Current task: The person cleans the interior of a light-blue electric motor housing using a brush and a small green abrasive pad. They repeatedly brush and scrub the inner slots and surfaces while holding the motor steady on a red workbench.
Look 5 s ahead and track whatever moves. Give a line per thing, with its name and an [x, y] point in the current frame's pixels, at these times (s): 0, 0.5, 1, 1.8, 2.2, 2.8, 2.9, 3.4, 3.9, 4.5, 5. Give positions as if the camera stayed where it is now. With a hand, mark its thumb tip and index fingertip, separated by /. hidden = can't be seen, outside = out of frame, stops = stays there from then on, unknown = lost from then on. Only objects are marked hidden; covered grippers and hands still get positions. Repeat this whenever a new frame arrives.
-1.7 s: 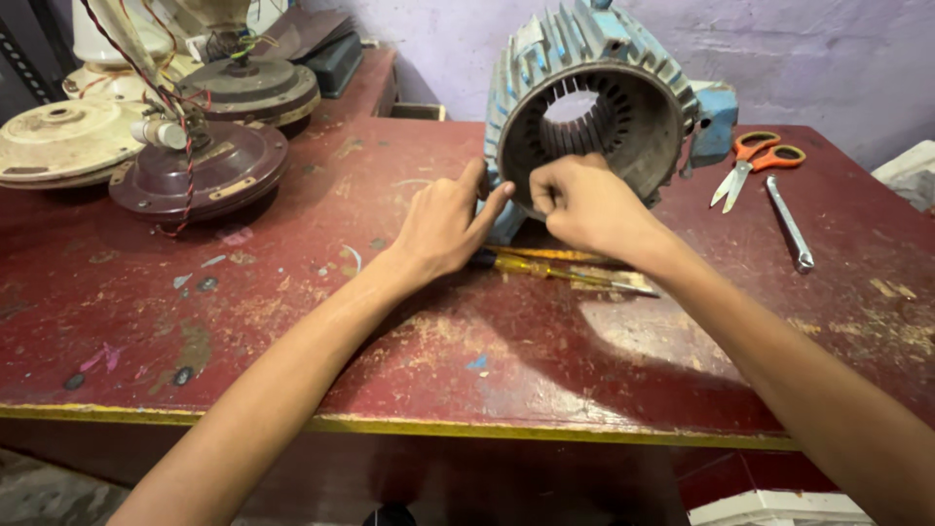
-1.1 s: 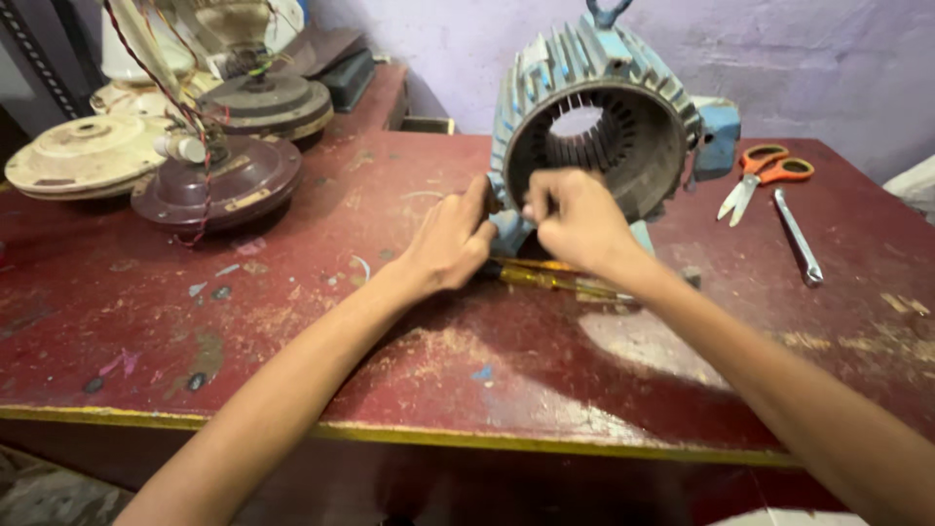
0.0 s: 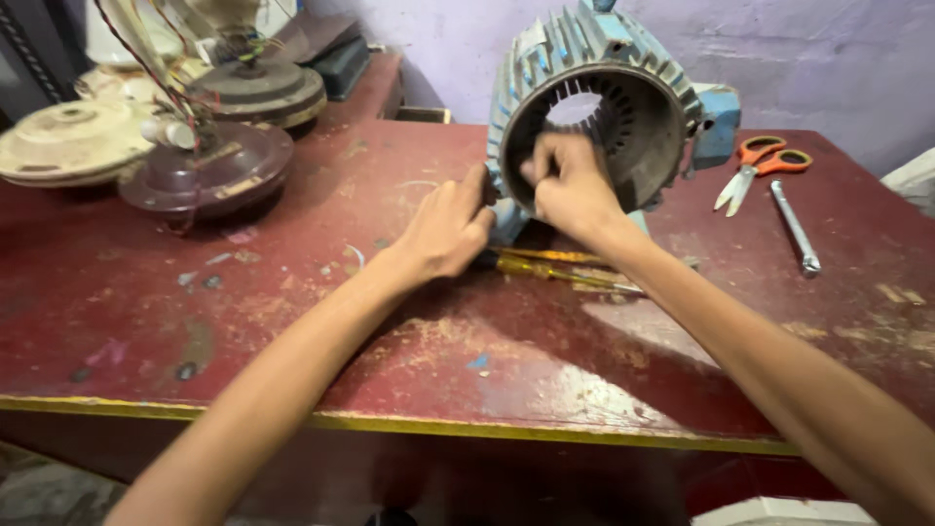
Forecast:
left hand: [488, 214]/[477, 171] [490, 217]/[479, 180] [487, 221]/[478, 188] [488, 227]/[476, 189] [489, 226]/[477, 196] [489, 228]/[476, 203] [488, 228]/[476, 203] [487, 229]/[476, 199] [485, 228]/[477, 199] [487, 225]/[473, 201] [484, 225]/[480, 195]
right hand: [533, 186]/[542, 192] [538, 187]/[540, 193] [554, 211]/[554, 212] [572, 227]/[579, 231] [578, 223]/[579, 227] [586, 215]/[577, 211] [590, 220]/[588, 201] [568, 218]/[568, 203] [587, 210]/[589, 178] [565, 217]/[561, 212] [576, 211]/[577, 208]

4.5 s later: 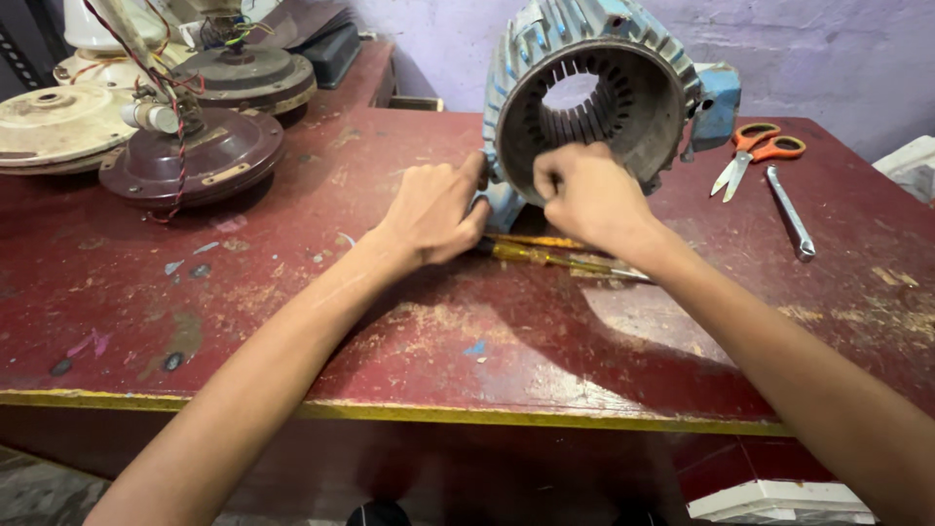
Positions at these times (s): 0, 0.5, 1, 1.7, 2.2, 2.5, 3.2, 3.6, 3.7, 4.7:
left hand: [482, 202]/[468, 177] [479, 202]/[474, 170] [484, 188]/[479, 159] [509, 169]/[477, 173] [512, 172]/[477, 186] stops
right hand: [562, 195]/[558, 189] [574, 189]/[574, 185] [569, 190]/[568, 193] [545, 206]/[536, 207] [549, 216]/[546, 219] [542, 214]/[542, 222] [557, 200]/[556, 210] [557, 195]/[558, 206] [554, 196]/[555, 206] [571, 199]/[573, 195]

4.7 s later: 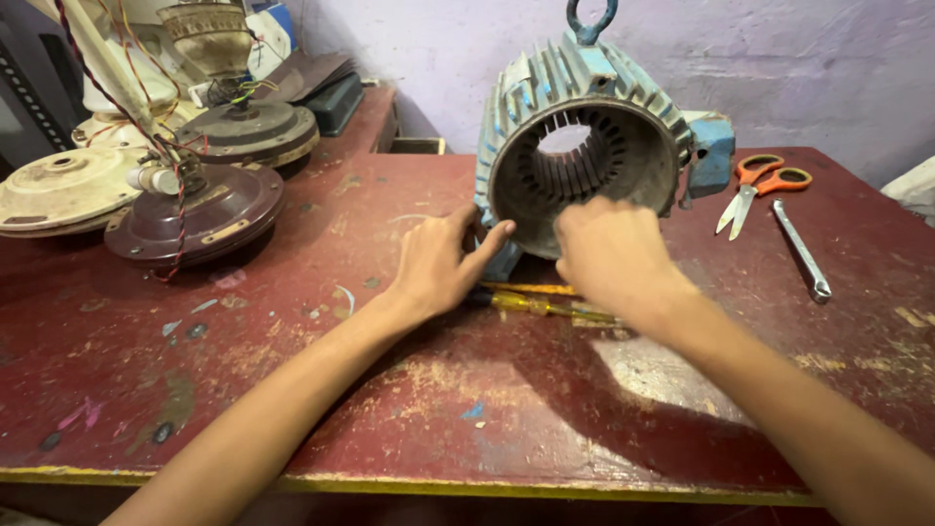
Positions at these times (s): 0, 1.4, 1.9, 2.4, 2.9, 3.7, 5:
left hand: [509, 226]/[475, 236] [506, 232]/[476, 232] [509, 233]/[477, 232] [509, 231]/[481, 222] [509, 234]/[478, 228] [504, 230]/[477, 232] [442, 210]/[436, 146]
right hand: [568, 248]/[570, 244] [561, 262]/[561, 246] [559, 252]/[556, 246] [559, 245]/[546, 231] [549, 256]/[533, 239] [553, 264]/[545, 236] [533, 235]/[519, 213]

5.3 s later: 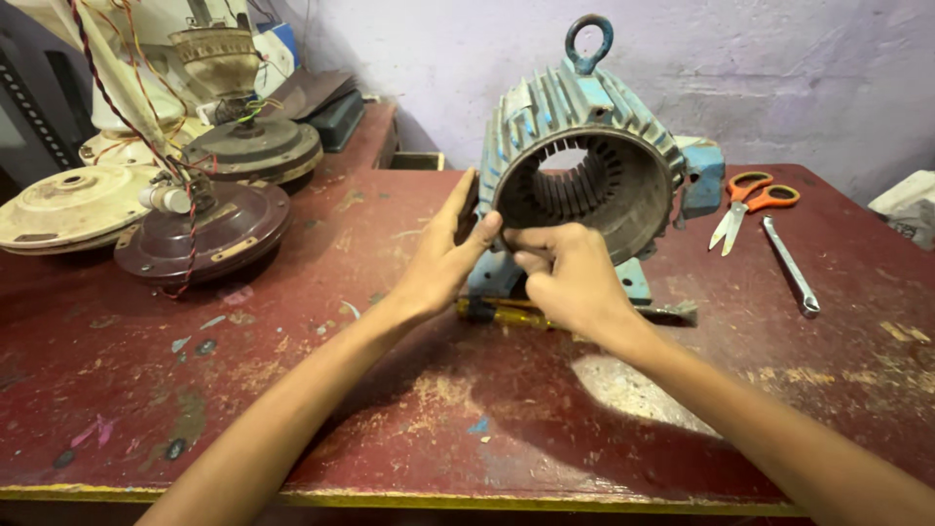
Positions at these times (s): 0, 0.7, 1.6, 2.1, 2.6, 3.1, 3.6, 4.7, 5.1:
left hand: [495, 216]/[477, 165] [490, 230]/[476, 182] [454, 200]/[476, 182] [460, 204]/[478, 181] [476, 207]/[479, 180] [492, 228]/[477, 183] [491, 225]/[477, 180] [491, 226]/[473, 175] [490, 232]/[470, 179]
right hand: [535, 255]/[518, 235] [517, 240]/[503, 220] [572, 262]/[547, 239] [567, 263]/[547, 250] [562, 270]/[539, 253] [567, 284]/[531, 253] [575, 297]/[543, 258] [590, 273]/[565, 255] [583, 275]/[560, 251]

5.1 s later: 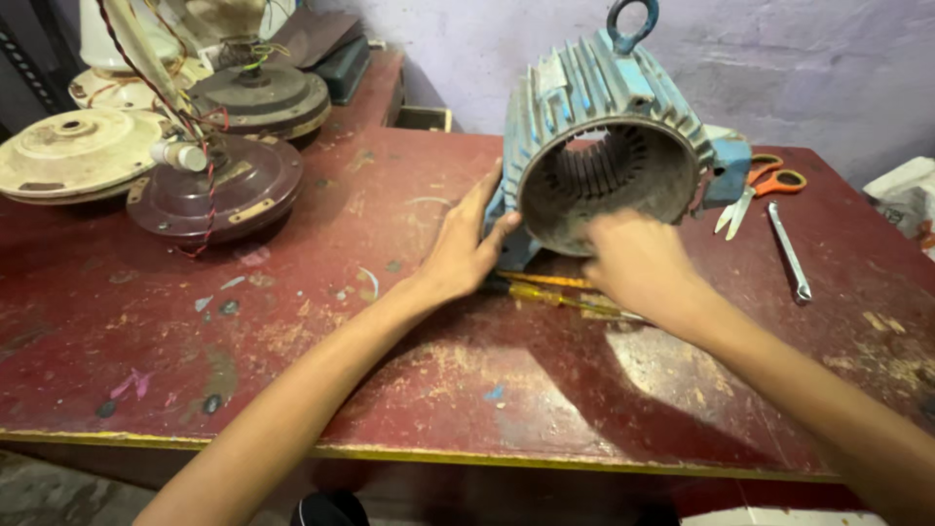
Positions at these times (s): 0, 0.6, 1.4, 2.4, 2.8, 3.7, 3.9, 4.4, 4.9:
small green abrasive pad: [581, 234] [587, 235] [593, 237] [595, 273] [596, 291] [636, 340] [644, 349] stops
long orange-handled brush: [573, 282] [573, 282] [573, 282] [573, 282] [573, 282] [567, 296] [574, 310] [551, 268] [605, 180]
right hand: [595, 262]/[575, 236] [640, 252]/[645, 256] [607, 287]/[608, 284] [613, 276]/[589, 271] [653, 321]/[599, 290] [585, 314]/[577, 293] [614, 329]/[596, 301] [565, 267]/[548, 244] [602, 206]/[605, 201]

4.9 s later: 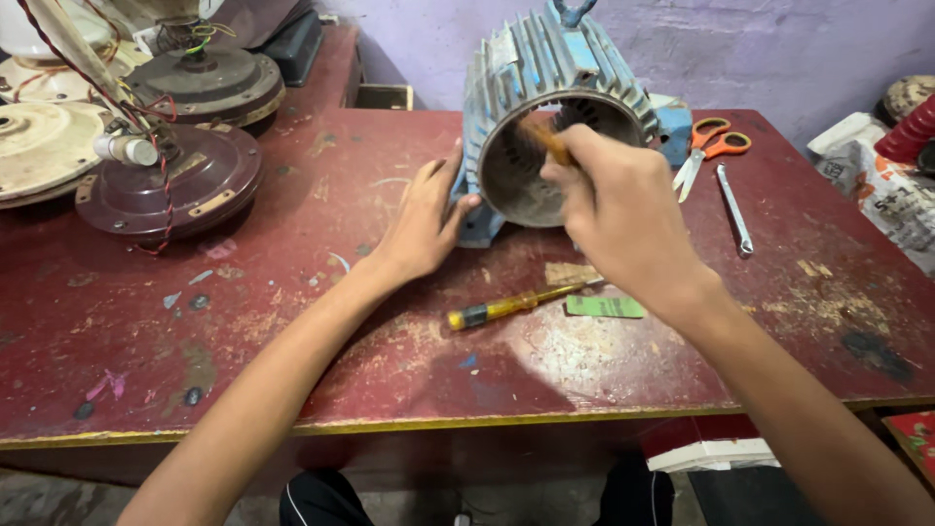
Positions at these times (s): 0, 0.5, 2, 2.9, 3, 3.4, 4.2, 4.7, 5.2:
long orange-handled brush: [555, 145] [659, 241] [691, 179] [670, 187] [640, 210] [692, 203] [695, 197] [625, 181] [572, 111]
left hand: [474, 200]/[456, 140] [474, 200]/[457, 138] [464, 194]/[457, 143] [452, 213]/[462, 139] stops
right hand: [563, 172]/[566, 167] [621, 199]/[621, 182] [638, 144]/[597, 152] [608, 139]/[574, 148] [608, 147]/[581, 164] [595, 178]/[568, 204] [612, 203]/[603, 236] [568, 174]/[578, 174] [556, 157]/[554, 154]

